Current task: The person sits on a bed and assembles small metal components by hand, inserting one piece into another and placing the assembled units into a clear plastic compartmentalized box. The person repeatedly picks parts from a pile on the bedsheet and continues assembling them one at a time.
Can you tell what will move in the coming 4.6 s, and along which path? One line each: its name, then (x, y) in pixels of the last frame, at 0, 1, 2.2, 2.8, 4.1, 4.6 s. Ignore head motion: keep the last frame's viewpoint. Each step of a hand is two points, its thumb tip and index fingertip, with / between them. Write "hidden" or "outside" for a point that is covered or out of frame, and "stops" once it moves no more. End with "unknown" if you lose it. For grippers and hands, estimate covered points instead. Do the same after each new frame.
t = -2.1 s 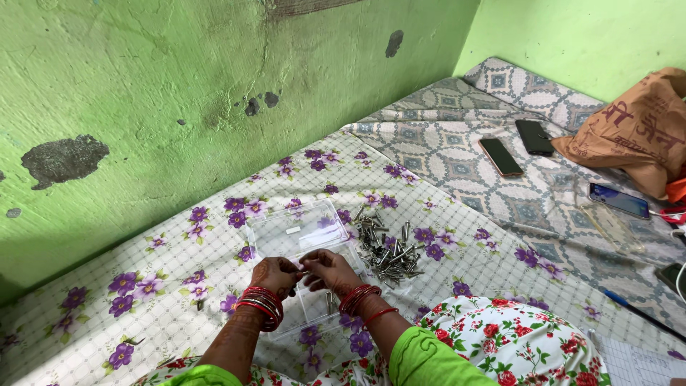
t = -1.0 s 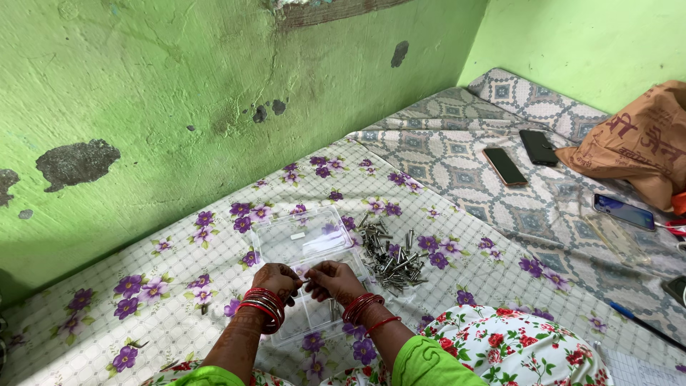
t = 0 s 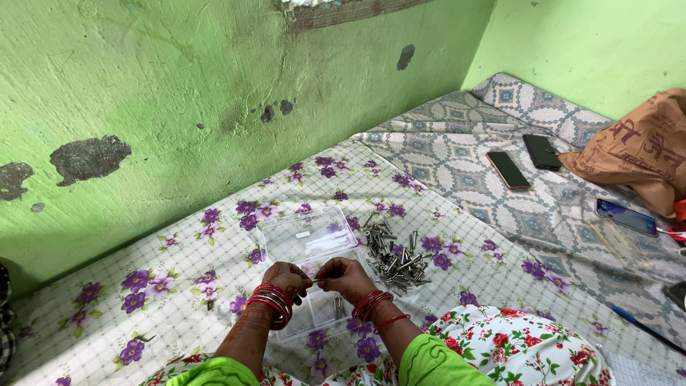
thin metal sleeve: (319, 280) (317, 280) (319, 275) (321, 274) (314, 273) (375, 241)
left hand: (311, 282)/(308, 284) (309, 278)/(309, 284) (314, 273)/(307, 275) (314, 274)/(304, 273) (303, 260)/(300, 275) (313, 280)/(315, 280)
right hand: (319, 284)/(319, 275) (319, 275)/(319, 276) (323, 272)/(324, 273) (324, 270)/(326, 271) (325, 268)/(325, 265) (371, 237)/(370, 234)

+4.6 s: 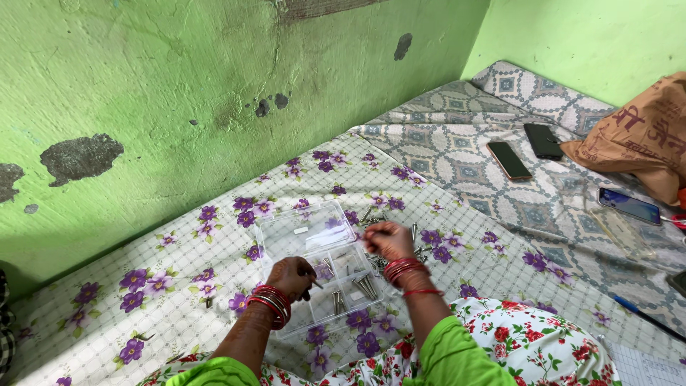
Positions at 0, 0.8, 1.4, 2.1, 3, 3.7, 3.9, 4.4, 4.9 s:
small metal pin: (316, 284) (321, 296) (324, 288) (322, 282) hidden (331, 257) (330, 258) (326, 255) (315, 264)
thin metal sleeve: (372, 236) (414, 229) hidden hidden hidden hidden hidden hidden hidden
thin metal sleeve: hidden hidden hidden hidden hidden (341, 250) (336, 256) (331, 254) (320, 264)
left hand: (310, 276)/(313, 276) (324, 302)/(322, 293) (327, 294)/(326, 285) (312, 290)/(328, 281) (308, 290)/(325, 278) (335, 264)/(331, 252) (332, 257)/(331, 252) (327, 253)/(326, 249) (315, 256)/(312, 261)
right hand: (368, 232)/(367, 229) (412, 237)/(410, 236) (389, 238)/(389, 222) (392, 245)/(388, 244) (387, 255)/(389, 254) (348, 255)/(345, 253) (339, 263)/(336, 257) (333, 256)/(330, 254) (317, 269)/(319, 261)

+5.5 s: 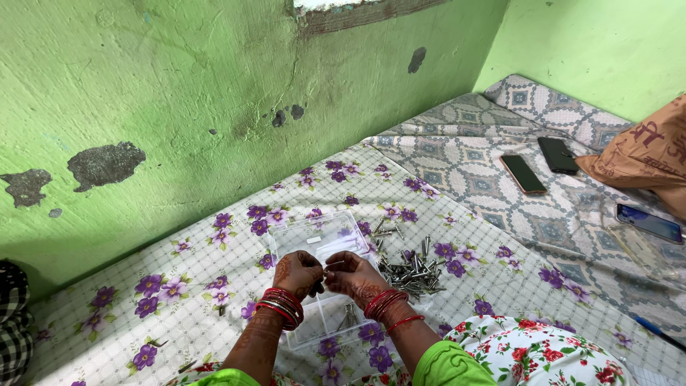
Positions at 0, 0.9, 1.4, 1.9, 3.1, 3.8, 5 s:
small metal pin: (323, 272) (317, 279) (314, 284) stops
thin metal sleeve: (327, 272) (322, 279) (318, 284) (318, 283) (319, 287) (317, 286) (322, 283)
left hand: (322, 267)/(320, 270) (317, 279)/(311, 279) (315, 282)/(312, 286) (313, 284)/(311, 285) (309, 287)/(305, 286) (310, 286)/(307, 287) (315, 283)/(312, 284)
right hand: (330, 272)/(329, 268) (325, 278)/(324, 274) (320, 281)/(320, 283) (321, 275)/(319, 280) (322, 280)/(320, 279) (318, 286)/(318, 284) (325, 279)/(325, 275)

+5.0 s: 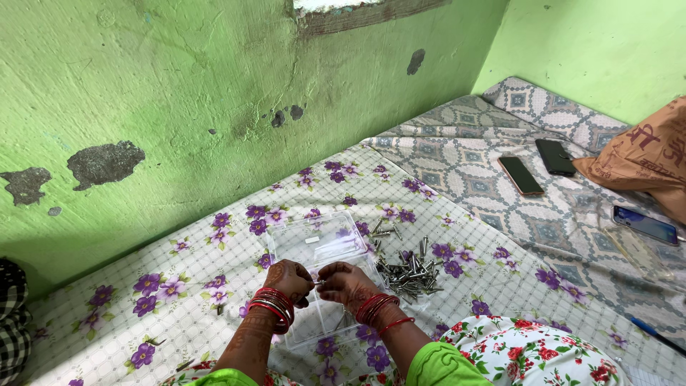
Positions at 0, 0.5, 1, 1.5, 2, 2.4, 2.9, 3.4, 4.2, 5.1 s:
small metal pin: (315, 284) (318, 282) (326, 278) (336, 281) (335, 279) (336, 282) stops
thin metal sleeve: (322, 283) (326, 280) (331, 276) (341, 281) (342, 277) (340, 282) stops
left hand: (314, 283)/(311, 283) (316, 281)/(312, 281) (326, 277)/(320, 279) (336, 279)/(332, 283) stops
right hand: (325, 278)/(324, 275) (326, 286)/(325, 275) (333, 274)/(335, 273) (343, 277)/(343, 285) (346, 277)/(342, 273) (340, 281)/(342, 284) (340, 276)/(342, 283) (343, 278)/(341, 277) (342, 282)/(343, 281) (344, 274)/(344, 282)

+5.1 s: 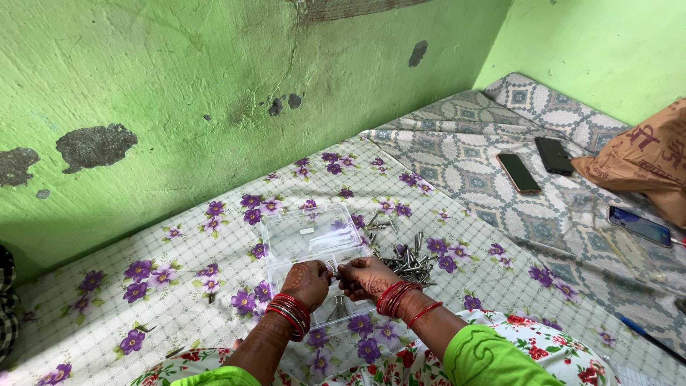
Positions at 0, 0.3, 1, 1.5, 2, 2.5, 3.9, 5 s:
left hand: (329, 274)/(327, 275) (328, 272)/(322, 272) (330, 275)/(328, 277) (332, 276)/(329, 275) (331, 273)/(328, 277) (332, 274)/(328, 277) (336, 282)/(332, 283) (319, 310)/(320, 316)
right hand: (340, 266)/(340, 274) (341, 273)/(341, 268) (342, 268)/(342, 273) (343, 269)/(343, 271) (342, 265)/(343, 275) (342, 268)/(343, 274) (343, 280)/(343, 279) (405, 277)/(403, 277)

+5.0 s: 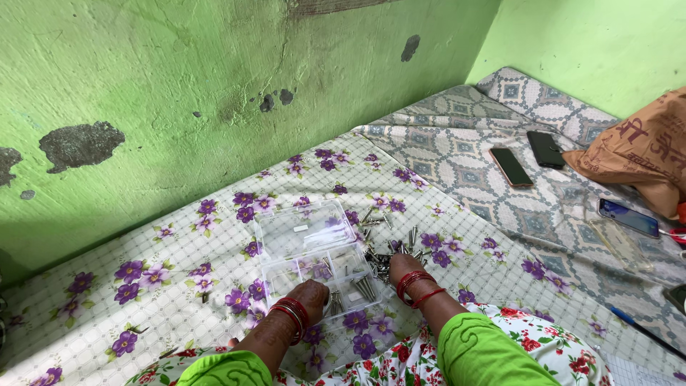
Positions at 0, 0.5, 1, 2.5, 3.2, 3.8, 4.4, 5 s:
left hand: (314, 307)/(314, 313) (317, 321)/(337, 310) (308, 299)/(320, 291) (315, 297)/(333, 288) (321, 300)/(324, 300) (331, 285)/(330, 278) (334, 283)/(331, 274) (322, 279)/(325, 278)
right hand: (399, 273)/(398, 273) (394, 272)/(394, 272) (394, 271)/(393, 272) (392, 265)/(391, 268) (394, 252)/(389, 252) (382, 246)/(379, 246) (388, 240)/(387, 238) (385, 243)/(383, 241)

